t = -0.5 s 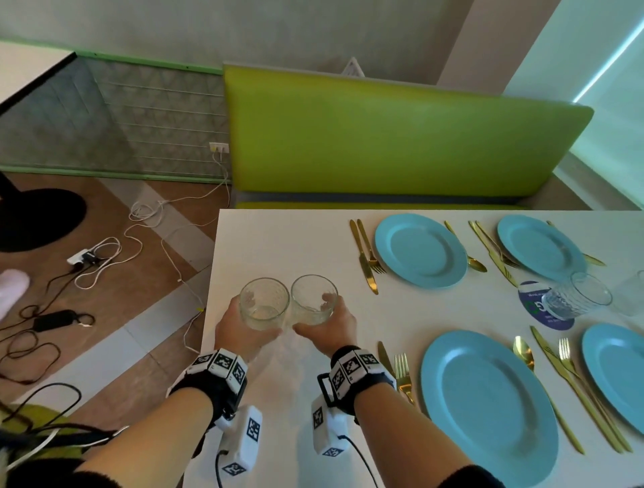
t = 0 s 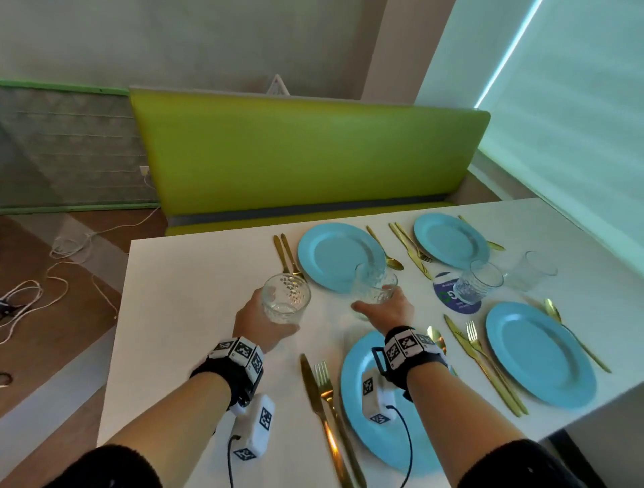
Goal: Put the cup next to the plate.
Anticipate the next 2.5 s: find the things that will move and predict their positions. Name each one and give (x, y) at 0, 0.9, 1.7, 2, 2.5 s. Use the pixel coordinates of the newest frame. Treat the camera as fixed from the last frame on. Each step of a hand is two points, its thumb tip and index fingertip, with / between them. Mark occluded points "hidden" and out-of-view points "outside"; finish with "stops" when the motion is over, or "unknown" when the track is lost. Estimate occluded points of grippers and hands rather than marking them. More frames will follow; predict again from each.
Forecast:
clear drinking glass: (285, 299) (341, 295) (344, 305) stops
clear drinking glass: (373, 285) (425, 287) stops
left hand: (300, 326)/(272, 291) (358, 316)/(330, 284) (356, 328)/(332, 295) (354, 332)/(332, 296) (356, 336)/(327, 292)
right hand: (355, 304)/(382, 291) (409, 301)/(435, 291) (421, 314)/(449, 293) (420, 317)/(446, 295) (427, 319)/(452, 296)

